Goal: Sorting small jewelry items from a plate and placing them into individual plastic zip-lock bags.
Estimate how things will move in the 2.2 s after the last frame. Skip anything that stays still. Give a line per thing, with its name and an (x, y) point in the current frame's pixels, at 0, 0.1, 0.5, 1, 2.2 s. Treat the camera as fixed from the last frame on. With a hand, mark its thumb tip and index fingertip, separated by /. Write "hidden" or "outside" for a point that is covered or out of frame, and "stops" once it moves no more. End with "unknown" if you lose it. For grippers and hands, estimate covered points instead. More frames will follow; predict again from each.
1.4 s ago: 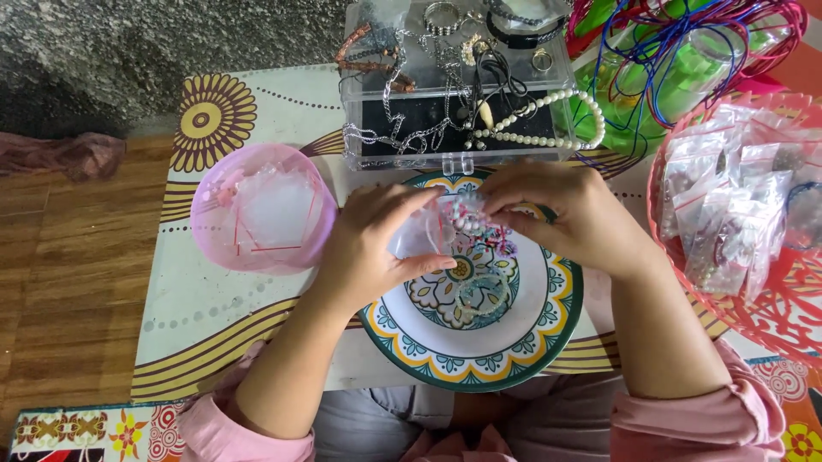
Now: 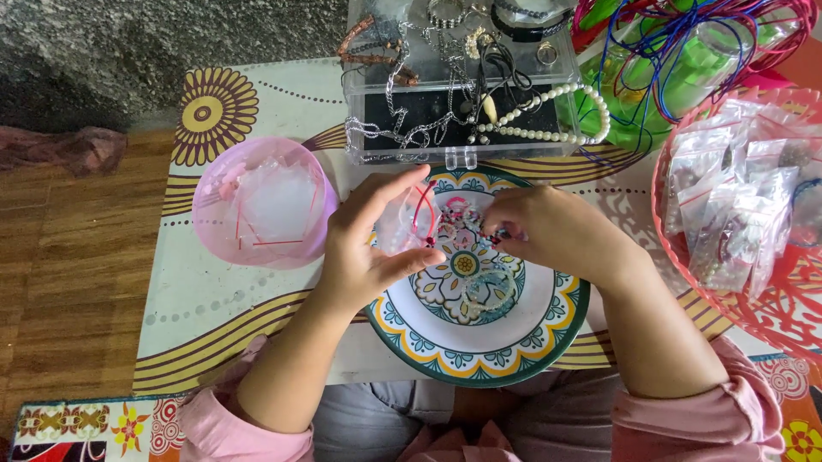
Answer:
small clear zip-lock bag with red seal: (408, 221) (408, 221) (412, 223) (413, 222) (438, 236)
small colorful beaded jewelry piece: (492, 236) (493, 237) (507, 228) hidden hidden
left hand: (452, 261)/(428, 169) (452, 261)/(428, 169) (457, 263)/(433, 172) (441, 251)/(421, 188) (435, 224)/(441, 189)
right hand: (505, 248)/(487, 230) (505, 249)/(487, 229) (498, 238)/(481, 229) (495, 251)/(488, 240) (471, 229)/(462, 229)

